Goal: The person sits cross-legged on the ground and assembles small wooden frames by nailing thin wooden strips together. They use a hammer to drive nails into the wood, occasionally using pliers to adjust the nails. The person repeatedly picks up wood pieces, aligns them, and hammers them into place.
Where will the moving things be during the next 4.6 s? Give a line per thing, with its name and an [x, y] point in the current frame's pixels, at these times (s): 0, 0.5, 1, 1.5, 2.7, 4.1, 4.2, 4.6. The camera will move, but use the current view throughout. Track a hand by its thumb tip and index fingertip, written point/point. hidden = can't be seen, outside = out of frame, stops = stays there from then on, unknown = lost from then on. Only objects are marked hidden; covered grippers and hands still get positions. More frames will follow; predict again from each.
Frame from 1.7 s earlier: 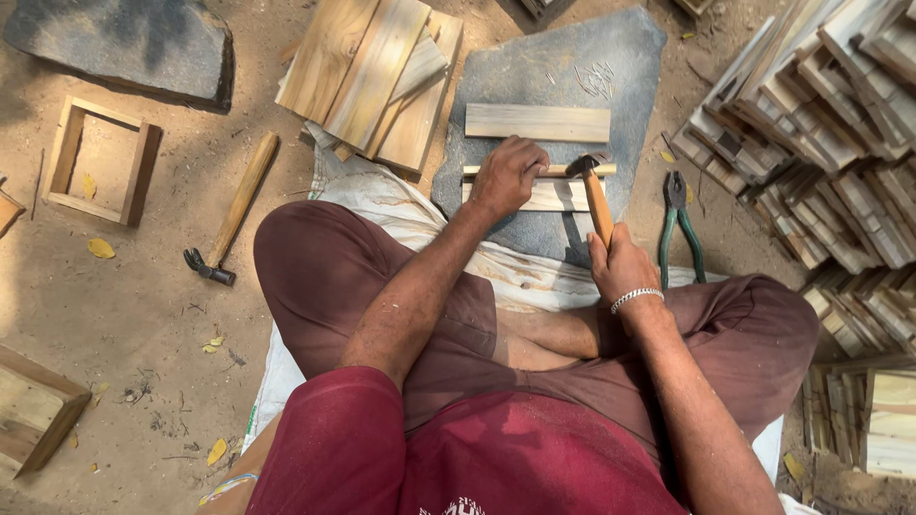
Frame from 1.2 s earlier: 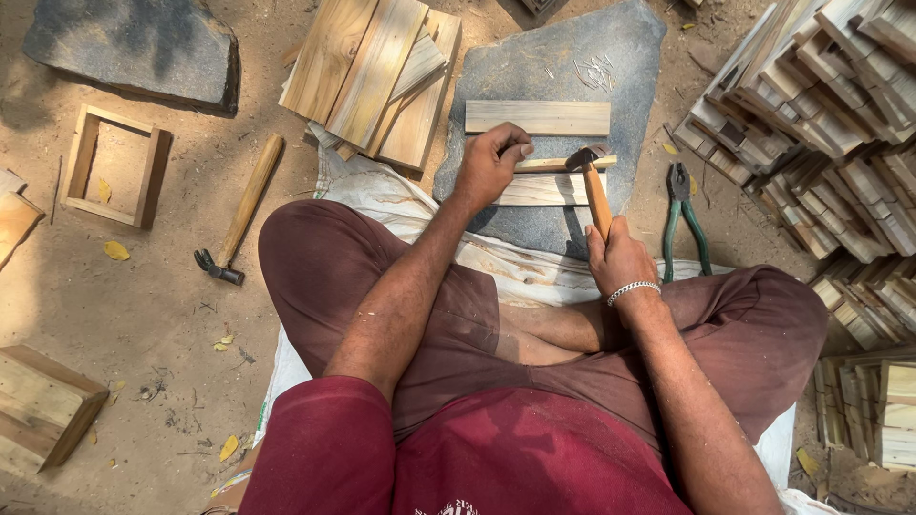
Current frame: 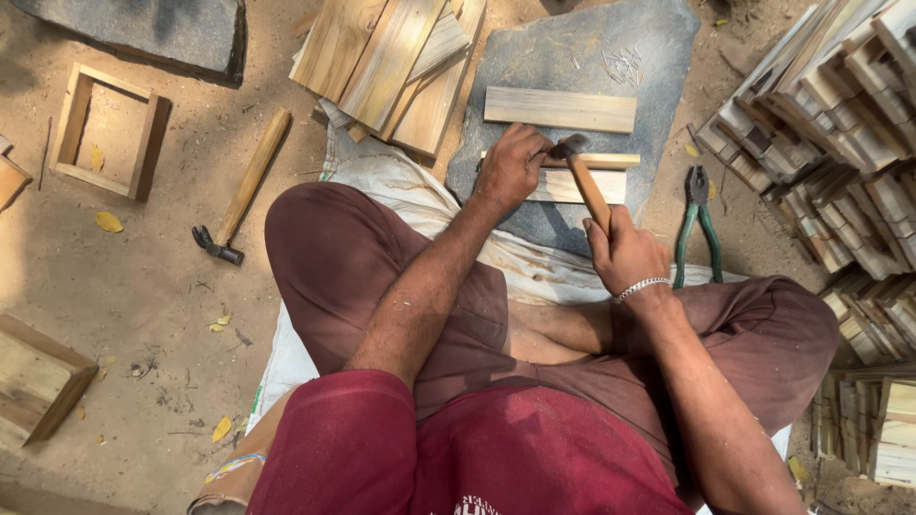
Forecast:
claw hammer with orange wooden handle: [590, 192] [638, 189] [795, 278] [597, 198] [652, 202] [637, 187] [639, 190] [594, 226]
yellowish wooden strip: [560, 159] [559, 159] [560, 159] [557, 162] [569, 147] [565, 172] [567, 172] [573, 172]
pale grained wooden strip: [558, 186] [558, 186] [558, 186] [558, 186] [558, 186] [559, 211] stops
left hand: [545, 153]/[548, 149] [539, 150]/[541, 152] [535, 165]/[542, 135] [537, 161]/[540, 135] [521, 169]/[544, 147] [526, 189]/[504, 165] [525, 185]/[510, 162] [530, 174]/[549, 162]
right hand: [595, 224]/[616, 229] [611, 217]/[623, 216] [702, 257]/[691, 250] [597, 230]/[615, 221] [626, 216]/[641, 233] [610, 221]/[634, 207] [616, 220]/[642, 207] [590, 258]/[611, 216]

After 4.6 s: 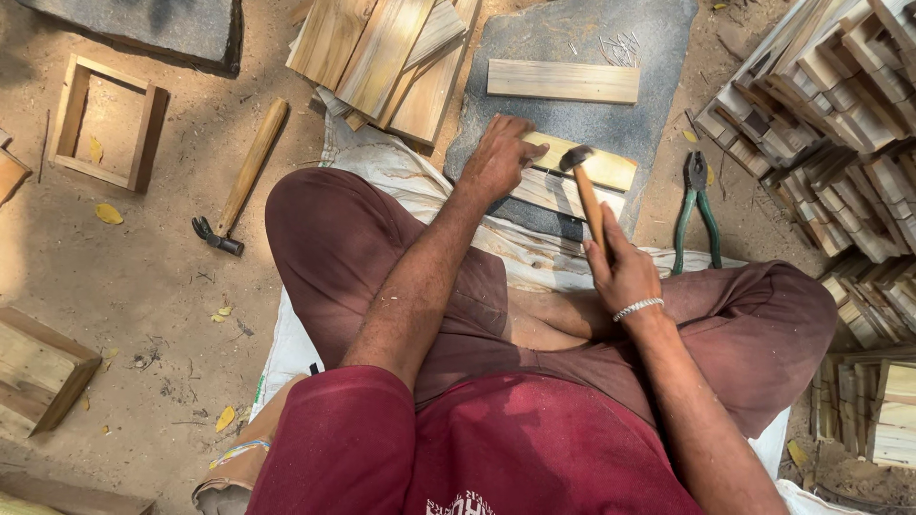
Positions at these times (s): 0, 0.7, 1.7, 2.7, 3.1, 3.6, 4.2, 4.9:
claw hammer with orange wooden handle: [591, 212] [642, 179] [672, 157] [648, 199] [690, 204] [616, 217] [704, 269] [617, 220]
yellowish wooden strip: [570, 159] [566, 153] [567, 161] [571, 171] [589, 184] [574, 181] [572, 180] [568, 172]
pale grained wooden strip: [555, 195] [556, 201] [566, 203] [564, 212] [580, 203] [567, 191] hidden hidden
left hand: [527, 161]/[546, 150] [515, 169]/[510, 138] [536, 216]/[542, 172] [540, 188]/[518, 126] [505, 176]/[521, 172] [506, 173]/[519, 168] stops
right hand: [587, 244]/[608, 202] [611, 202]/[634, 191] [648, 187]/[659, 172] [623, 205]/[635, 202] [648, 211]/[666, 204] [613, 253]/[636, 200] [629, 264]/[670, 234] [603, 255]/[634, 205]

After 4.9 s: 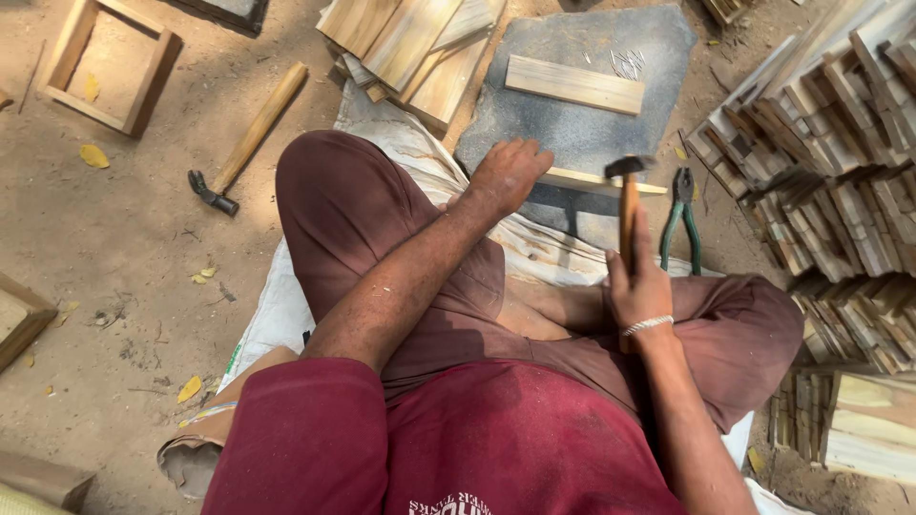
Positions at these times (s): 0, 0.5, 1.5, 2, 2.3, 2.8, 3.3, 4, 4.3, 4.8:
claw hammer with orange wooden handle: [628, 229] [609, 298] [608, 317] [604, 309] [618, 293] [648, 234] [602, 216] [657, 246] [714, 224] [664, 200]
yellowish wooden strip: [584, 179] [615, 120] [598, 186] [621, 172] [590, 174] [582, 181] [568, 193] [576, 199] [587, 151] [584, 154]
pale grained wooden strip: hidden [644, 154] [642, 198] [635, 194] [613, 183] [581, 166] [570, 161] [578, 169] stops
left hand: [522, 170]/[540, 163] [565, 207]/[569, 179] [595, 229]/[600, 204] [575, 212]/[576, 198] [540, 187]/[539, 178] [539, 189]/[545, 177] [536, 203]/[544, 162] [549, 221]/[557, 172] [565, 174]/[555, 152] [543, 156]/[553, 148]
right hand: [611, 261]/[646, 215] [600, 287]/[636, 255] [602, 282]/[602, 264] [591, 274]/[617, 248] [598, 287]/[644, 248] [625, 251]/[665, 205] [597, 246]/[609, 195] [638, 259]/[679, 221] [684, 255]/[745, 214] [640, 224]/[685, 179]

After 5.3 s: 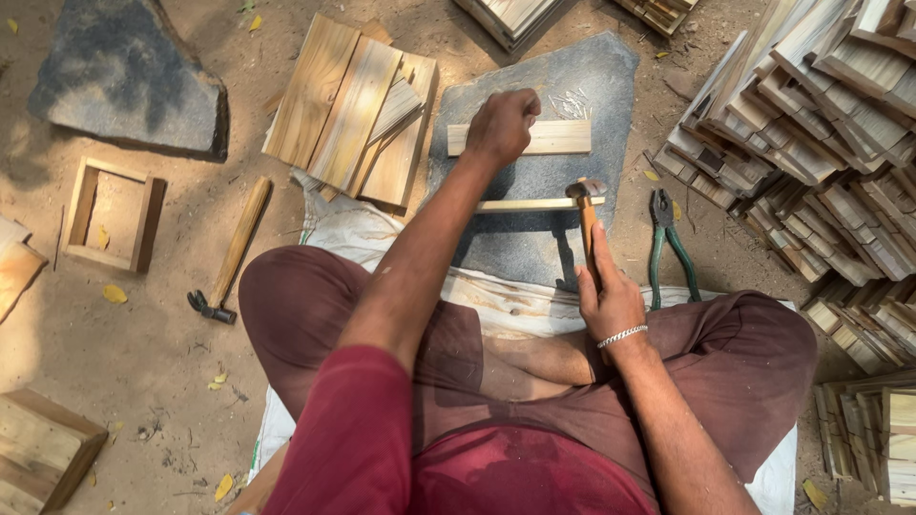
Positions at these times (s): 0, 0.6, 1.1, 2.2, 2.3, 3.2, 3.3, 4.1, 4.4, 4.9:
claw hammer with orange wooden handle: [590, 233] [589, 234] [588, 239] [588, 236] [589, 235] [573, 235] [602, 236] [581, 237] [639, 257] [604, 247]
left hand: [528, 112]/[533, 113] [542, 90]/[545, 97] [508, 107]/[523, 92] [527, 197]/[526, 200] [527, 197]/[526, 198] [526, 192]/[526, 192] [525, 191]/[524, 194] [517, 210]/[510, 185] [499, 201]/[502, 199] [502, 202]/[505, 197]
right hand: [578, 271]/[603, 222] [577, 272]/[602, 224] [577, 274]/[602, 224] [575, 267]/[603, 220] [575, 267]/[602, 220] [578, 275]/[589, 223] [585, 269]/[612, 222] [584, 278]/[593, 222] [602, 280]/[644, 247] [594, 277]/[596, 235]

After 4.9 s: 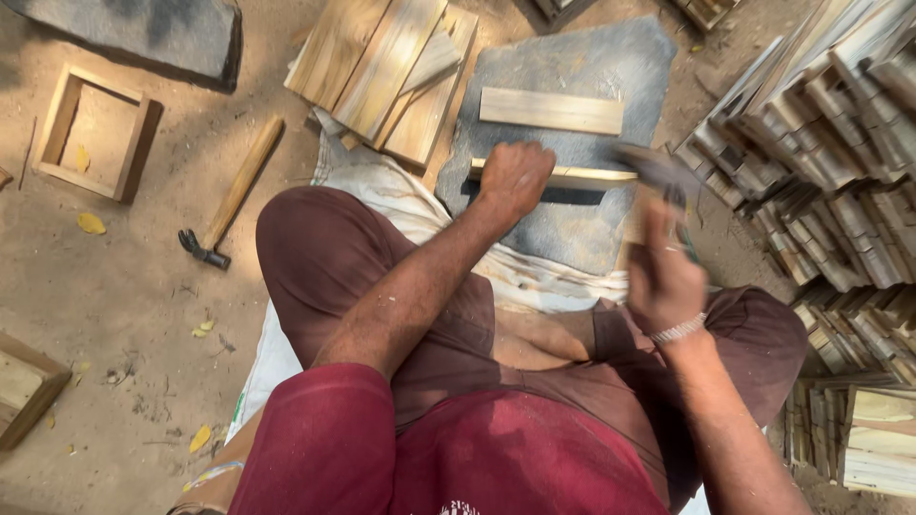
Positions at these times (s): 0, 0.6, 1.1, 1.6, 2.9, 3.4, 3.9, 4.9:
claw hammer with orange wooden handle: [651, 226] [632, 213] [584, 174] [599, 195] [612, 205] [614, 175] [625, 169] [675, 62]
yellowish wooden strip: [557, 172] [541, 171] [550, 163] [535, 173] [541, 210] [535, 186] [550, 206] [551, 196]
pale grained wooden strip: hidden [539, 200] [548, 196] [531, 204] [534, 240] [523, 219] [548, 242] [547, 227]
beige wooden strip: [551, 112] [551, 112] [551, 112] [551, 111] [548, 175] [547, 153] [557, 171] [554, 160]
left hand: [537, 172]/[542, 168] [522, 189]/[526, 154] [541, 219]/[546, 162] [542, 169]/[544, 123] [502, 195]/[490, 168] [492, 178]/[477, 156] [518, 236]/[526, 179] [529, 245]/[548, 178]
right hand: [633, 255]/[647, 212] [620, 247]/[649, 195] [579, 209]/[597, 161] [586, 228]/[619, 193] [593, 224]/[615, 207] [596, 201]/[621, 179] [606, 199]/[635, 179] [649, 103]/[654, 100]

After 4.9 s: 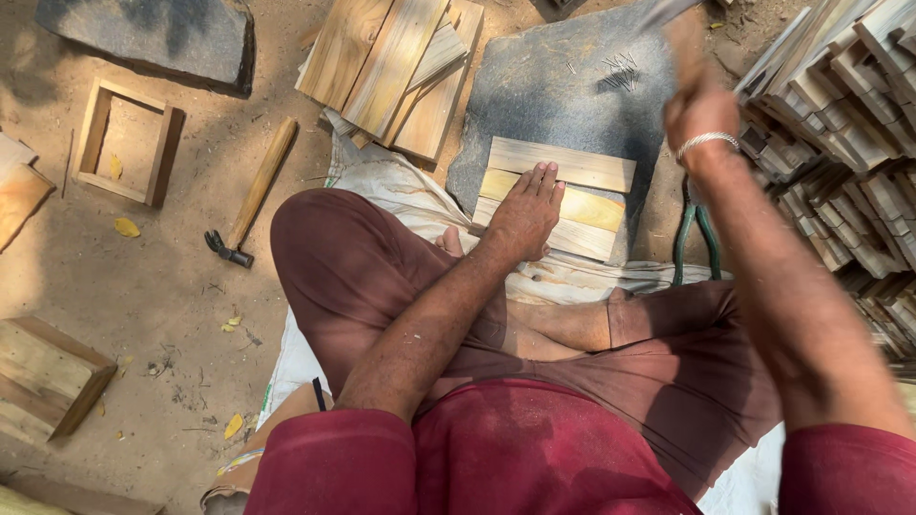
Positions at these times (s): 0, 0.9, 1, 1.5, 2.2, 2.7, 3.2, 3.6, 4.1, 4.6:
claw hammer with orange wooden handle: [687, 57] [696, 237] [703, 245] [900, 330] [699, 254] [596, 209] [650, 231] [613, 281] [710, 234] [658, 239]
yellowish wooden strip: [561, 202] [594, 219] [592, 213] [590, 204] [564, 171] [545, 155] [546, 162] [558, 162] [588, 176] [580, 170]
pale grained wooden strip: [558, 233] [591, 228] [588, 221] [584, 213] [552, 153] [540, 125] [541, 129] [528, 182] [547, 183] [538, 177]
beige wooden strip: [563, 164] [598, 213] [598, 206] [596, 195] [574, 192] [549, 187] [551, 191] [590, 138] [629, 171] [624, 163]
left hand: [540, 251]/[557, 182] [521, 196]/[533, 194] [526, 198]/[537, 194] [522, 196]/[531, 189] [516, 191]/[518, 184] [509, 199]/[520, 165] [507, 197]/[465, 175] [544, 153]/[540, 131] [566, 183]/[552, 138] [561, 176]/[552, 150]
right hand: [661, 102]/[665, 98] [665, 236]/[679, 227] [662, 252]/[687, 243] [708, 298]/[793, 251] [669, 270]/[739, 238] [591, 229]/[606, 178] [633, 225]/[661, 189] [603, 282]/[622, 240] [675, 264]/[737, 224] [640, 280]/[683, 219]

